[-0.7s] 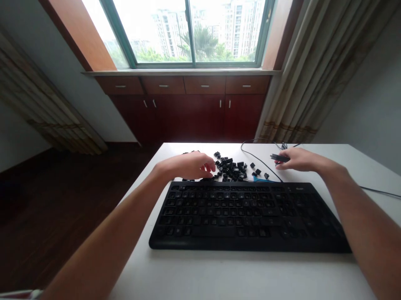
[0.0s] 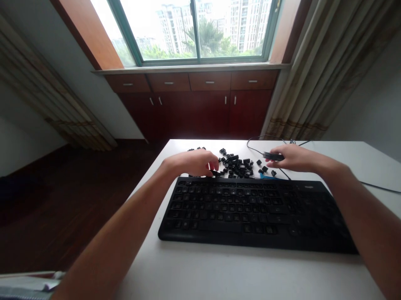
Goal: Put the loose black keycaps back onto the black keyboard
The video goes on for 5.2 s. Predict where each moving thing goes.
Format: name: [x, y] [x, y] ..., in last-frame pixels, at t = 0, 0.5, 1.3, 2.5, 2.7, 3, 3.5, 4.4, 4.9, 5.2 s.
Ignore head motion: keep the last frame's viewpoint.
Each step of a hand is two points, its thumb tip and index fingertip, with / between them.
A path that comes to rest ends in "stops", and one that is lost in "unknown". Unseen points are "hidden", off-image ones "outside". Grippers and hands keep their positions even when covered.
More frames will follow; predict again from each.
black folding multi-tool: [274, 157] [267, 162] [267, 162] [268, 163] [267, 163] [267, 163] [267, 156] [263, 158] [252, 167] [236, 187]
left hand: [211, 175]/[217, 172] [210, 175]/[217, 172] [211, 176]/[217, 172] [212, 175]/[217, 172] [212, 176]/[217, 172] [212, 176]/[217, 172] [212, 176]/[218, 172] [229, 201]/[233, 176] [227, 196]/[232, 179] [219, 175]/[221, 174]
right hand: [266, 165]/[270, 163] [264, 172]/[264, 170] [264, 172]/[264, 170] [265, 172]/[264, 170] [265, 172]/[264, 170] [265, 173]/[264, 171] [261, 163]/[264, 162] [256, 166]/[260, 165] [243, 180]/[245, 178] [228, 196]/[230, 193]

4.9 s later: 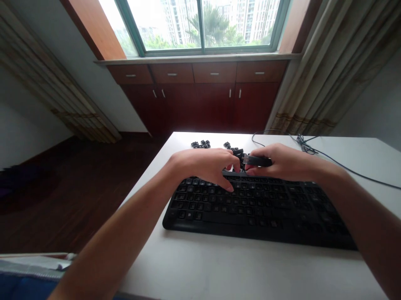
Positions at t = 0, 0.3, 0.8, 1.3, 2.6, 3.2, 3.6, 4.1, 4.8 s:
black folding multi-tool: [258, 161] [241, 180] [247, 193] [252, 188] [244, 201] [241, 204] [243, 203] [241, 216] [245, 217]
left hand: [232, 189]/[237, 173] [224, 168]/[226, 167] [221, 191]/[227, 187] [229, 196]/[232, 188] [226, 194]/[231, 187] [223, 198]/[231, 187] [218, 186]/[228, 180] [211, 181]/[220, 179] [210, 179]/[217, 178]
right hand: [249, 174]/[251, 171] [233, 189]/[234, 186] [247, 197]/[232, 188] [237, 192]/[235, 188] [240, 199]/[227, 190] [247, 199]/[229, 193] [246, 199]/[231, 194] [242, 207]/[227, 203] [243, 208]/[229, 205]

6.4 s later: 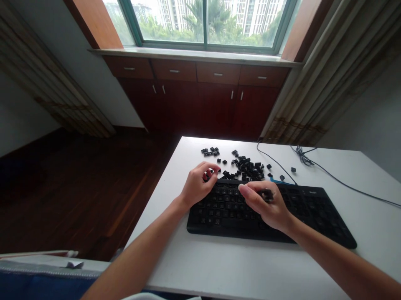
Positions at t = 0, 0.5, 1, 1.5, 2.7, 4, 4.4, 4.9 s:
black folding multi-tool: [266, 195] [333, 179] [336, 235] [376, 214] [296, 154] [271, 149] [265, 149] [257, 144]
small black keycap: hidden hidden hidden hidden hidden [226, 160] [232, 154] [237, 147]
left hand: [216, 173]/[220, 171] [210, 167]/[212, 164] [211, 169]/[212, 167] [211, 170]/[212, 167] [223, 155]/[223, 152] [232, 164]/[233, 164] [235, 152]/[234, 153] [237, 144]/[239, 146]
right hand: [243, 190]/[259, 207] [316, 186]/[307, 180] [323, 231]/[318, 208] [344, 206]/[342, 206] [281, 162]/[294, 166] [260, 152]/[265, 157] [256, 151]/[259, 155] [248, 148]/[243, 141]

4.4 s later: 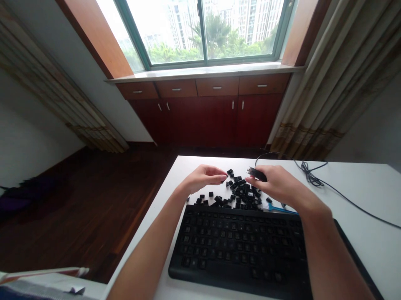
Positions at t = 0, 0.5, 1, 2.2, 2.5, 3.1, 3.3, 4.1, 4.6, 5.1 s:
black folding multi-tool: [258, 174] [245, 173] [244, 171] [244, 173] [243, 173] [244, 174] [246, 172] [256, 200] [250, 241] [253, 243]
small black keycap: [224, 179] [227, 174] [233, 173] [224, 175] [223, 177] [223, 174] [229, 179] hidden hidden hidden
left hand: [226, 178]/[227, 177] [225, 171]/[230, 171] [230, 174]/[234, 171] [223, 182]/[228, 171] [224, 186]/[229, 174] [224, 180]/[230, 173] [225, 180]/[232, 175] [200, 182]/[202, 182] [205, 193]/[206, 198] [206, 190]/[206, 195]
right hand: [248, 178]/[253, 181] [234, 179]/[230, 170] [232, 178]/[235, 174] [230, 182]/[236, 176] [228, 183]/[234, 179] [230, 180]/[232, 175] [233, 178]/[233, 173] [242, 201]/[234, 191] [247, 238]/[235, 230] [255, 239]/[237, 231]

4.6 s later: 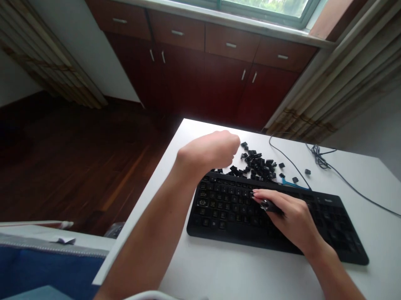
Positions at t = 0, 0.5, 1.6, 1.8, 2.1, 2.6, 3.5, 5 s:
black folding multi-tool: [272, 208] [272, 209] [274, 191] [275, 205] [272, 210] [272, 211] [274, 207] [264, 185]
left hand: [227, 158]/[229, 163] [228, 156]/[226, 161] [228, 157]/[229, 159] [226, 155]/[229, 159] [225, 157]/[230, 160] [225, 158]/[230, 161] [223, 158]/[231, 160] [235, 178]/[249, 171]
right hand: [266, 204]/[255, 196] [271, 206]/[256, 198] [256, 187]/[255, 184] [262, 201]/[254, 194] [265, 206]/[255, 201] [264, 205]/[254, 200] [262, 202]/[258, 199] [246, 180]/[239, 168]

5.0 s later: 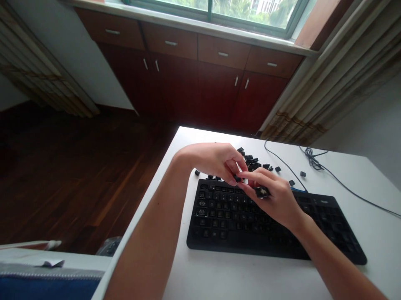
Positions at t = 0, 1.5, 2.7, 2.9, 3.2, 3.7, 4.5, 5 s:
black folding multi-tool: [263, 192] [267, 198] [267, 196] [267, 190] [280, 186] [257, 179] [242, 227] [242, 246]
small black keycap: [239, 178] [249, 182] [247, 179] [246, 179] hidden hidden hidden [217, 230]
left hand: [234, 186]/[247, 178] [249, 185]/[252, 182] [240, 186]/[253, 186] [242, 184]/[249, 180] [225, 184]/[226, 181] [189, 244]/[202, 239] [204, 246]/[213, 229] [209, 243]/[216, 231]
right hand: [245, 187]/[238, 175] [249, 192]/[247, 181] [250, 190]/[247, 185] [253, 186]/[251, 180] [264, 184]/[260, 179] [250, 181]/[248, 182] [232, 225]/[224, 211] [228, 235]/[219, 223]

